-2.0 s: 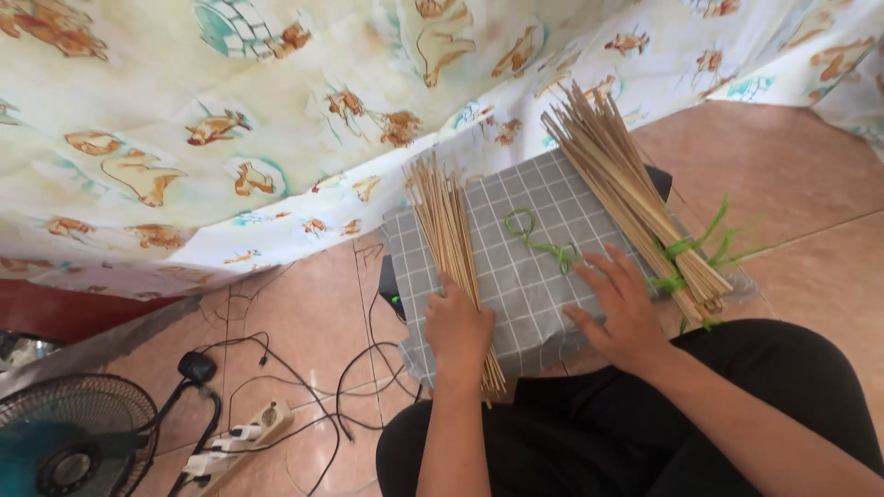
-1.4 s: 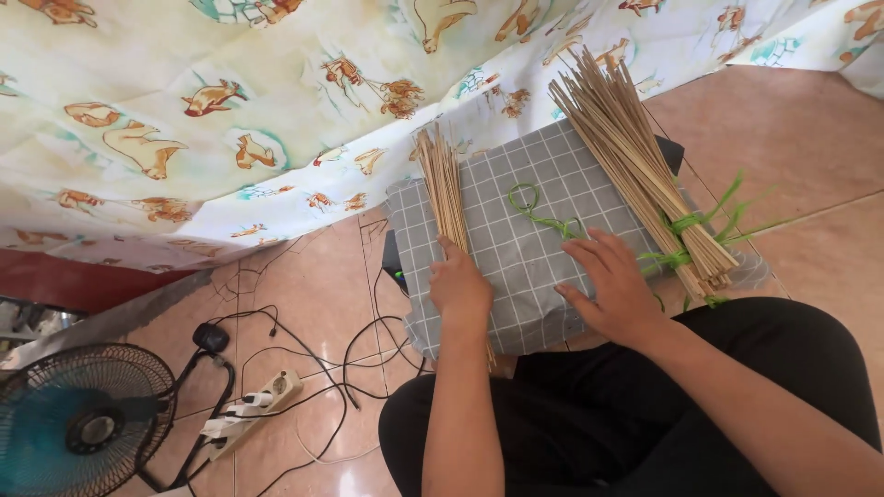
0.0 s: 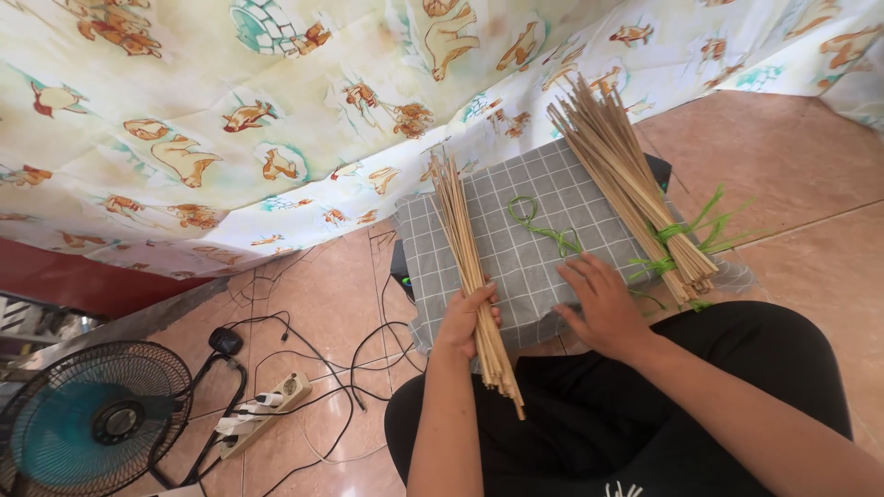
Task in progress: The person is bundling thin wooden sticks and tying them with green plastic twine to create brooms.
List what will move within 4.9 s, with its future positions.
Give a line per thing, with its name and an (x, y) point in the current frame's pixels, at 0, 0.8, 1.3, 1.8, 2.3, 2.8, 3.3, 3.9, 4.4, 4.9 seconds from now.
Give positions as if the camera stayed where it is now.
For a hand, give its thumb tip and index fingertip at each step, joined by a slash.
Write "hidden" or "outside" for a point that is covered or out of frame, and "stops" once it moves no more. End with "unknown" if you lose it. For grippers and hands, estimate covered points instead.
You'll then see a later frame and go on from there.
bundle of thin wooden sticks: (472, 280) (474, 280) (517, 118) (438, 151) (438, 156) (458, 159) (477, 176) (414, 165) (434, 167) (466, 186)
green plastic twine: (541, 228) (541, 228) (541, 228) (541, 228) (541, 228) (542, 232) (540, 248) (615, 179) (604, 174) (546, 231)
left hand: (494, 284)/(487, 280) (489, 291)/(492, 277) (515, 256)/(497, 249) (481, 231)/(473, 251) (480, 233)/(476, 252) (489, 233)/(486, 248) (542, 258)/(540, 240) (477, 235)/(477, 244) (484, 239)/(484, 254) (522, 253)/(521, 259)
right hand: (554, 305)/(557, 266) (560, 294)/(574, 249) (561, 282)/(573, 244) (557, 290)/(564, 259) (572, 279)/(577, 255) (584, 261)/(578, 244) (552, 242)/(547, 237) (713, 147)/(695, 142) (739, 117)/(724, 122) (587, 232)/(578, 223)

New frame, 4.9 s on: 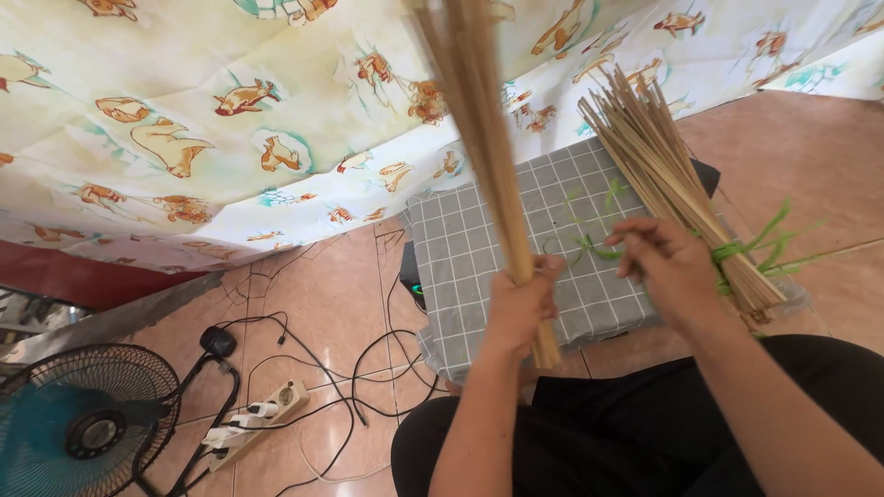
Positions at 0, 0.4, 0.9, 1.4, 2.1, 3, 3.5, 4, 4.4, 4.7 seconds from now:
bundle of thin wooden sticks: (495, 182) (513, 197) (448, 183) (423, 193) (454, 188) (441, 319) (519, 309) (468, 327) (511, 319) (521, 299)
green plastic twine: (597, 242) (592, 233) (578, 232) (573, 234) (598, 253) (611, 234) (621, 215) (614, 280) (622, 278) (604, 234)
left hand: (557, 260)/(554, 267) (577, 263)/(580, 270) (527, 242)/(530, 271) (509, 237)/(518, 232) (569, 260)/(567, 267) (570, 318)/(539, 306) (610, 285)/(586, 277) (578, 326)/(559, 326) (602, 340)/(589, 326) (598, 307)/(607, 293)
right hand: (630, 239)/(621, 228) (591, 274)/(591, 258) (581, 290)/(570, 297) (602, 283)/(581, 276) (559, 340)/(575, 346) (738, 254)/(604, 247) (737, 247)/(591, 236) (638, 257)/(620, 250) (635, 257)/(598, 228) (656, 270)/(608, 237)

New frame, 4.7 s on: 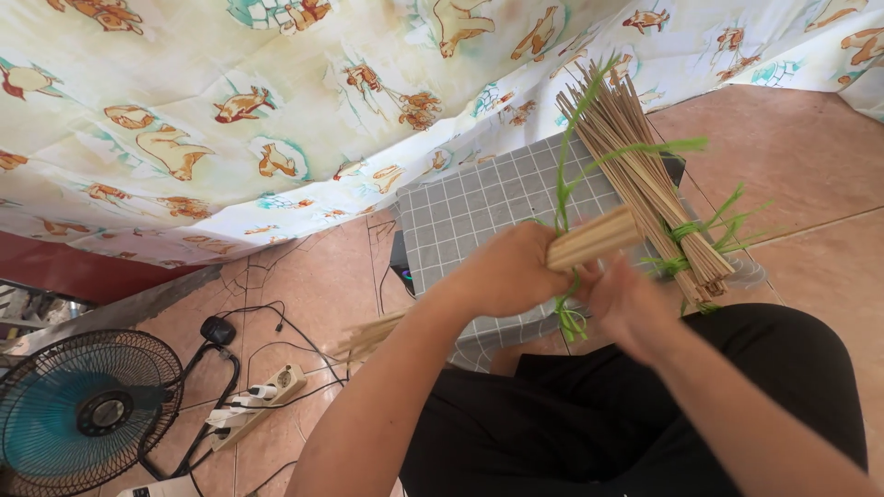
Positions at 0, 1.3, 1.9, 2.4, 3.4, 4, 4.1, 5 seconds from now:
bundle of thin wooden sticks: (490, 283) (462, 307) (446, 304) (450, 323) (390, 332) (381, 336) (381, 327) (555, 360)
green plastic twine: (564, 221) (611, 300) (598, 284) (611, 324) (586, 329) (558, 309) (574, 326) (587, 273)
left hand: (558, 287)/(569, 276) (565, 293)/(554, 300) (592, 292)/(538, 286) (570, 310)/(558, 317) (544, 320)/(536, 334) (514, 304)/(518, 300) (528, 317)/(533, 316) (593, 244)/(608, 251)
right hand: (615, 256)/(576, 228) (603, 250)/(590, 251) (583, 336)/(557, 309) (605, 269)/(583, 253) (648, 305)/(628, 290) (595, 319)/(591, 315) (600, 299)/(589, 293) (589, 261)/(595, 292)

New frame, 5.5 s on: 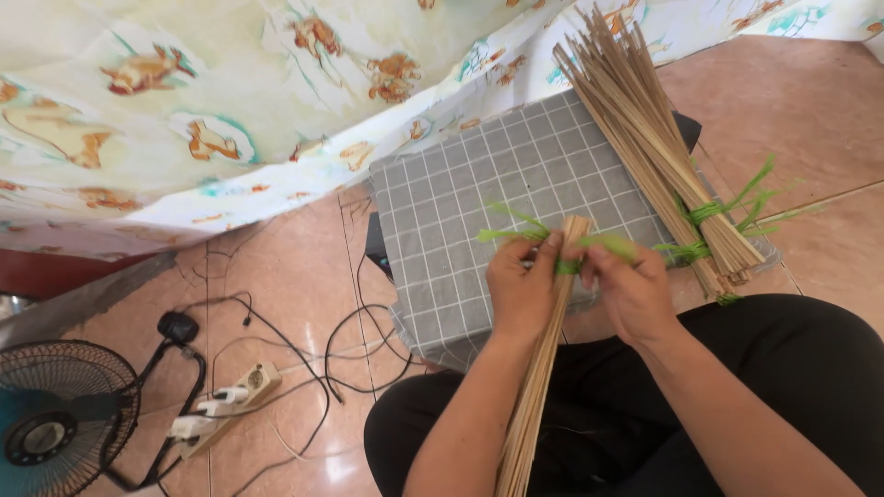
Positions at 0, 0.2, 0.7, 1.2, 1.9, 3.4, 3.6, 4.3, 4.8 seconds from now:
green plastic twine: (566, 262) (559, 258) (573, 267) (571, 287) (578, 266) (558, 260) (559, 260) (567, 271) (557, 263)
left hand: (559, 236)/(555, 243) (545, 236)/(548, 243) (569, 263)/(574, 255) (563, 245)/(537, 255) (574, 274)/(579, 260) (544, 262)/(556, 263) (548, 254)/(555, 257) (558, 260)/(567, 261) (528, 246)/(522, 203)
right hand: (593, 247)/(588, 258) (580, 253)/(567, 230) (559, 251)/(546, 248) (565, 265)/(556, 257) (577, 247)/(572, 244) (565, 254)/(567, 244) (553, 269)/(559, 249) (577, 268)/(591, 290) (602, 277)/(609, 284)

